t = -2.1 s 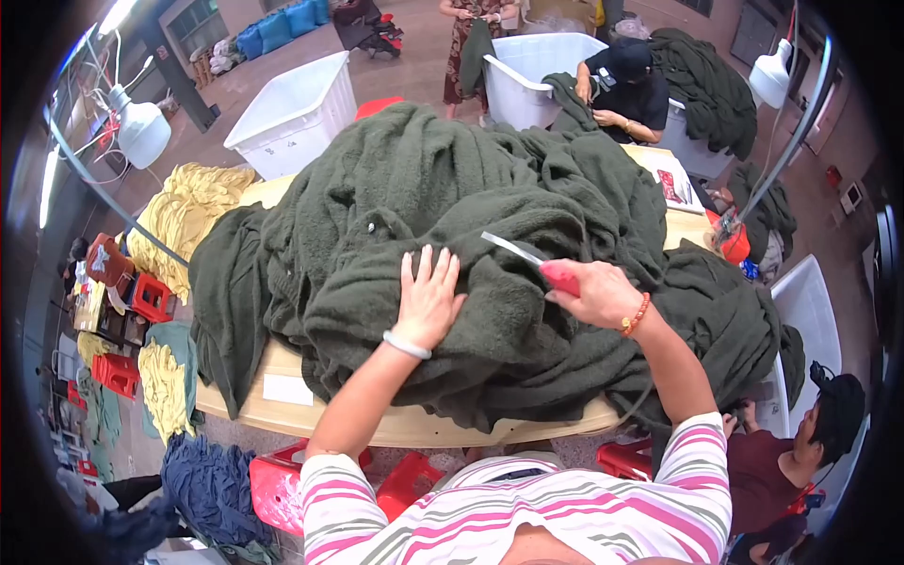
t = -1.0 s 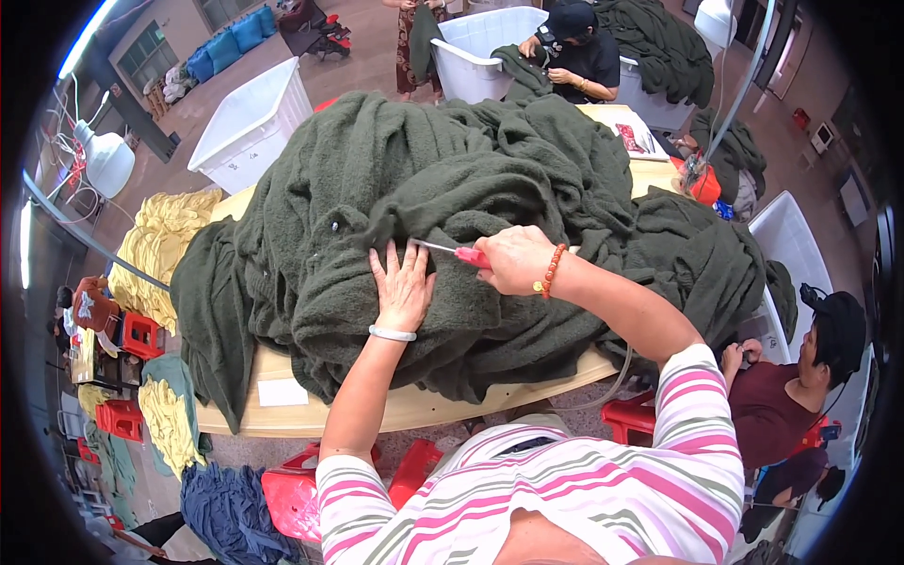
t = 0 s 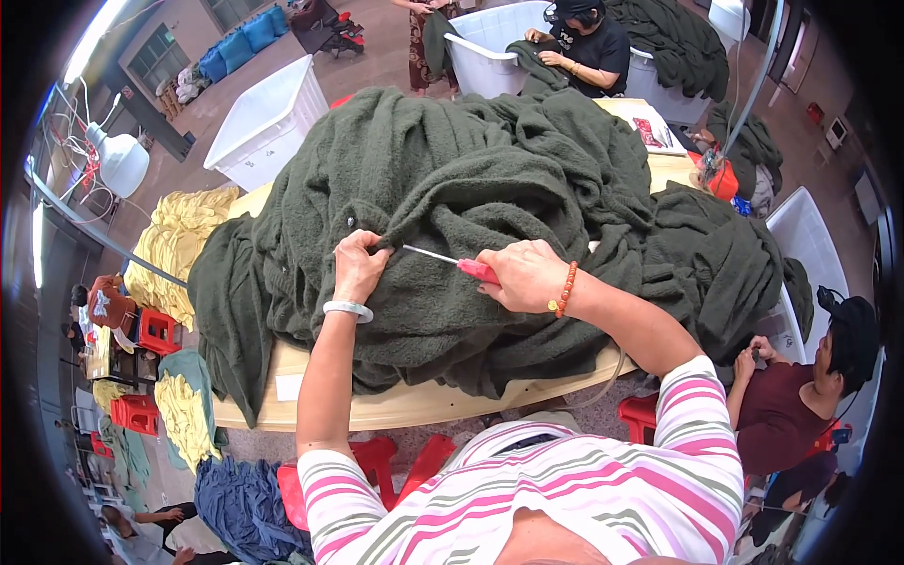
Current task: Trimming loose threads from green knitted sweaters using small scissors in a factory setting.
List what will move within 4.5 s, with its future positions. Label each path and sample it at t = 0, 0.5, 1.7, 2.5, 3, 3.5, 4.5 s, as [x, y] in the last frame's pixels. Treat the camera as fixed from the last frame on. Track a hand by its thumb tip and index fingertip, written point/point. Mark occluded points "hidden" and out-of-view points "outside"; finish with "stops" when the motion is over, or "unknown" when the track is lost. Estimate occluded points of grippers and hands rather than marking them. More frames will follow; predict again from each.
red-handled air blow gun with metal nozzle: [475, 270] [458, 269] [485, 273] [473, 285] [473, 273] [471, 278] [487, 289]
left hand: [387, 245]/[378, 244] [387, 255]/[380, 254] [393, 230]/[402, 232] [391, 231]/[395, 233] [394, 230]/[399, 233] [394, 231]/[401, 233] [400, 236]/[406, 239]
right hand: [487, 290]/[495, 272] [469, 289]/[478, 272] [495, 297]/[503, 279] [486, 304]/[496, 287] [483, 291]/[492, 274] [483, 291]/[491, 275] [497, 310]/[504, 293]

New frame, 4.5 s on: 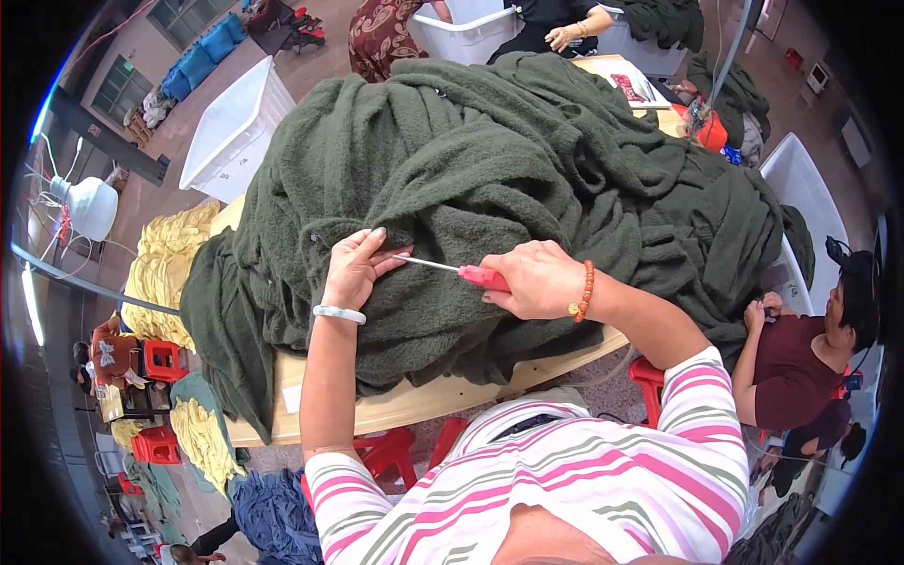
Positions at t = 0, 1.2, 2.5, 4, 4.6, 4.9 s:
red-handled air blow gun with metal nozzle: [479, 277] [463, 291] [494, 274] [431, 307] [504, 370] [501, 365]
dark green knitted sweater: [449, 243] [436, 249] [435, 265] [427, 258] [442, 277] [471, 269]
left hand: [381, 232]/[386, 234] [351, 267]/[350, 261] [327, 278]/[329, 292] [328, 312]/[330, 299] [436, 433]/[436, 425] [384, 326]/[379, 312]
right hand: [492, 298]/[498, 279] [473, 311]/[472, 288] [495, 294]/[501, 274] [440, 325]/[441, 305] [501, 380]/[497, 360] [516, 372]/[521, 358]

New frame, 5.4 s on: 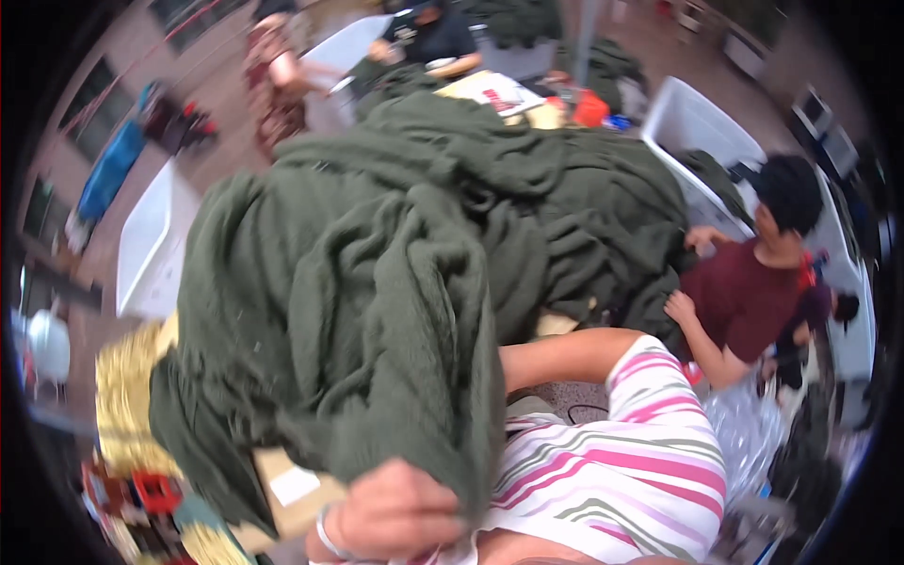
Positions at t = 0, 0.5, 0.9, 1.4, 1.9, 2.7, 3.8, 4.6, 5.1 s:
red-handled air blow gun with metal nozzle: hidden hidden hidden [608, 262] [600, 277] [520, 248] [502, 275] [484, 251] [371, 192]
dark green knitted sweater: [403, 332] [577, 149] [672, 110] [589, 184] stops
dark green knitted sweater: [395, 148] [395, 148] [395, 148] [395, 148] [520, 100] [330, 265] [325, 279] [339, 280] [326, 265]
left hand: [436, 521]/[454, 524] [602, 328]/[634, 302] [606, 161]/[617, 131] [482, 193]/[497, 168] [448, 154]/[453, 149] [204, 373]/[198, 333] [357, 327]/[359, 326] [380, 350]/[376, 352] [338, 354]/[328, 345]
right hand: [486, 373]/[483, 355] [661, 187]/[653, 161] [675, 118]/[675, 98] [599, 264]/[603, 272] [595, 284]/[595, 272] [517, 264]/[507, 245] [501, 293]/[490, 266] [484, 266]/[469, 239] [378, 207]/[363, 182]

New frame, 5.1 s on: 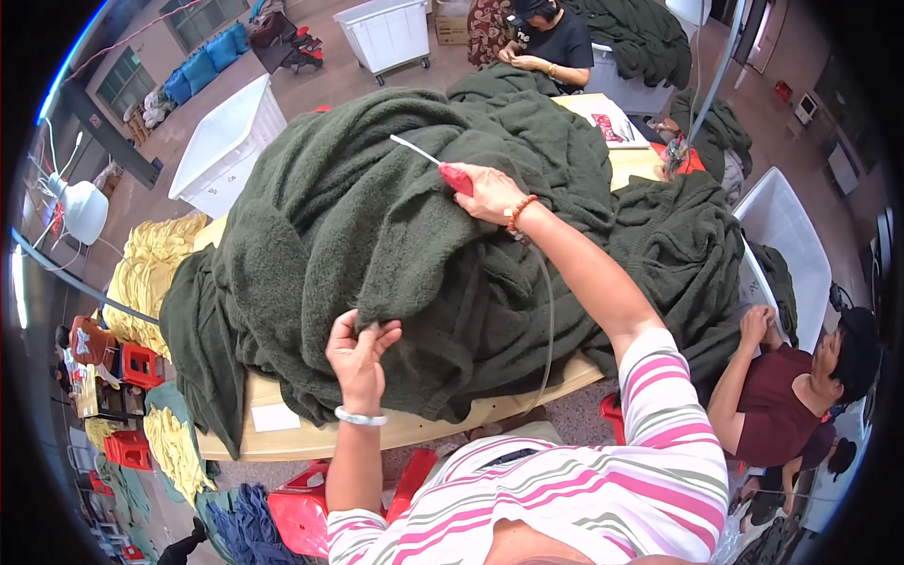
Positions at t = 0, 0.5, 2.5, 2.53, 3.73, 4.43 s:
red-handled air blow gun with metal nozzle: [455, 178] [531, 235] [467, 300] [470, 302] [539, 346] [530, 344]
dark green knitted sweater: [388, 233] [390, 265] [402, 252] [403, 255] [416, 254] [411, 261]
left hand: [369, 319]/[362, 308] [243, 227]/[249, 212] [358, 272]/[381, 267] [367, 278]/[388, 273] [428, 279]/[438, 275] [429, 288]/[441, 290]
right hand: [457, 195]/[451, 165] [534, 249]/[518, 217] [461, 318]/[457, 291] [466, 320]/[462, 293] [535, 362]/[534, 338] [527, 362]/[526, 334]

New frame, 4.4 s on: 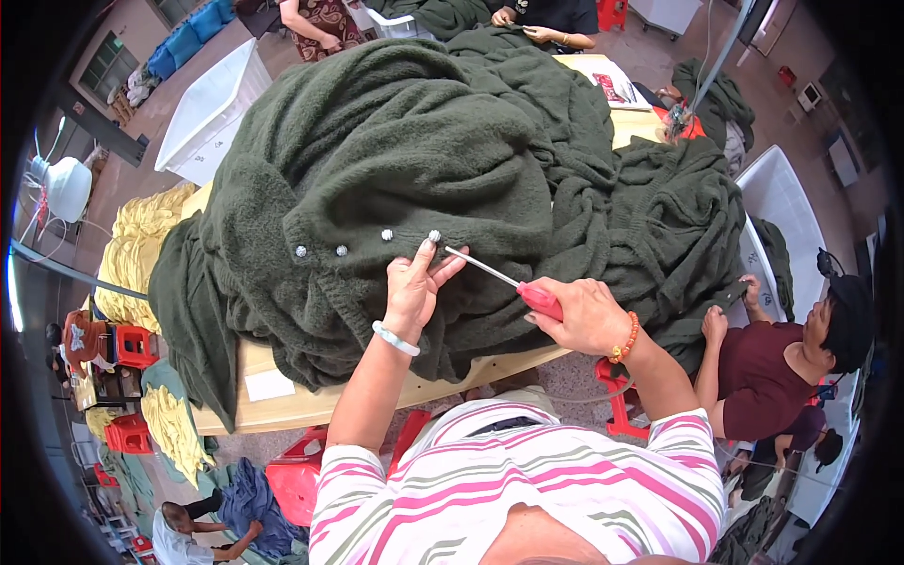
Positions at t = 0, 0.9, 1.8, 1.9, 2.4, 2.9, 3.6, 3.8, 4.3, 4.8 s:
red-handled air blow gun with metal nozzle: [537, 298] [517, 301] [486, 274] [494, 265] [558, 222] [401, 192] [608, 204] [610, 220] [615, 288] [596, 346]
dark green knitted sweater: [410, 212] [384, 225] [390, 253] [383, 253] [453, 236] [460, 252] [515, 243] [521, 245] [537, 250] [540, 252]
left hand: [429, 240]/[442, 242] [425, 258]/[438, 253] [286, 294]/[272, 288] [276, 255]/[268, 245] [508, 327]/[510, 316] [476, 348]/[457, 341] [514, 321]/[489, 294] [499, 305]/[488, 298] [516, 314]/[518, 308] [511, 312]/[512, 309]
right hand: [535, 317]/[533, 288] [517, 317]/[510, 290] [484, 290]/[473, 263] [488, 280]/[474, 252] [549, 239]/[538, 210] [419, 226]/[409, 180] [597, 213]/[604, 199] [599, 228]/[606, 212] [607, 300]/[610, 280] [593, 363]/[598, 346]

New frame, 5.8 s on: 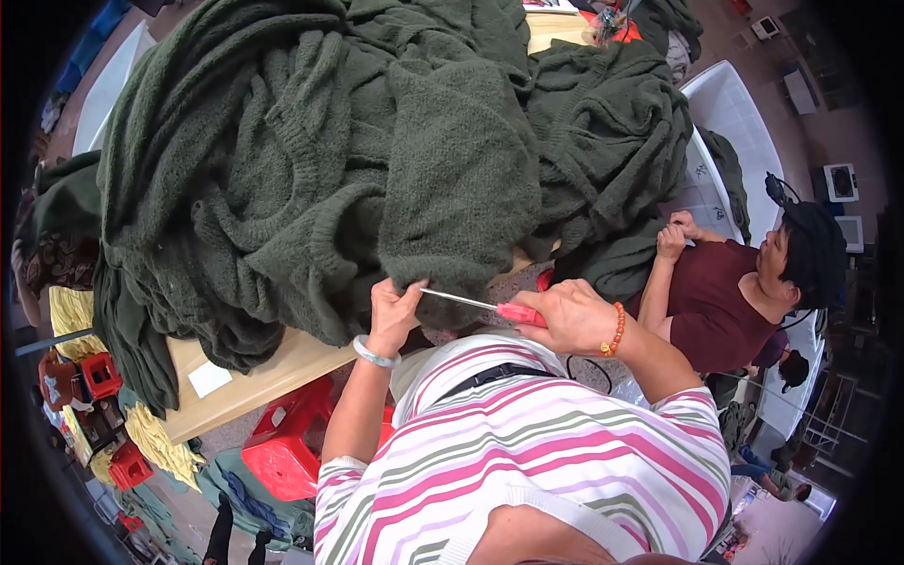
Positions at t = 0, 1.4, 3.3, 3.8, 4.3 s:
red-handled air blow gun with metal nozzle: [517, 314] [535, 312] [430, 177] [345, 174] [379, 154]
dark green knitted sweater: [438, 184] [443, 181] [155, 540] [106, 401] hidden
left hand: [422, 281]/[428, 275] [386, 235]/[408, 229] unknown
right hand: [522, 321]/[522, 300] [538, 332]/[543, 314] [416, 194]/[413, 171] [324, 190]/[334, 177] [356, 159]/[374, 149]

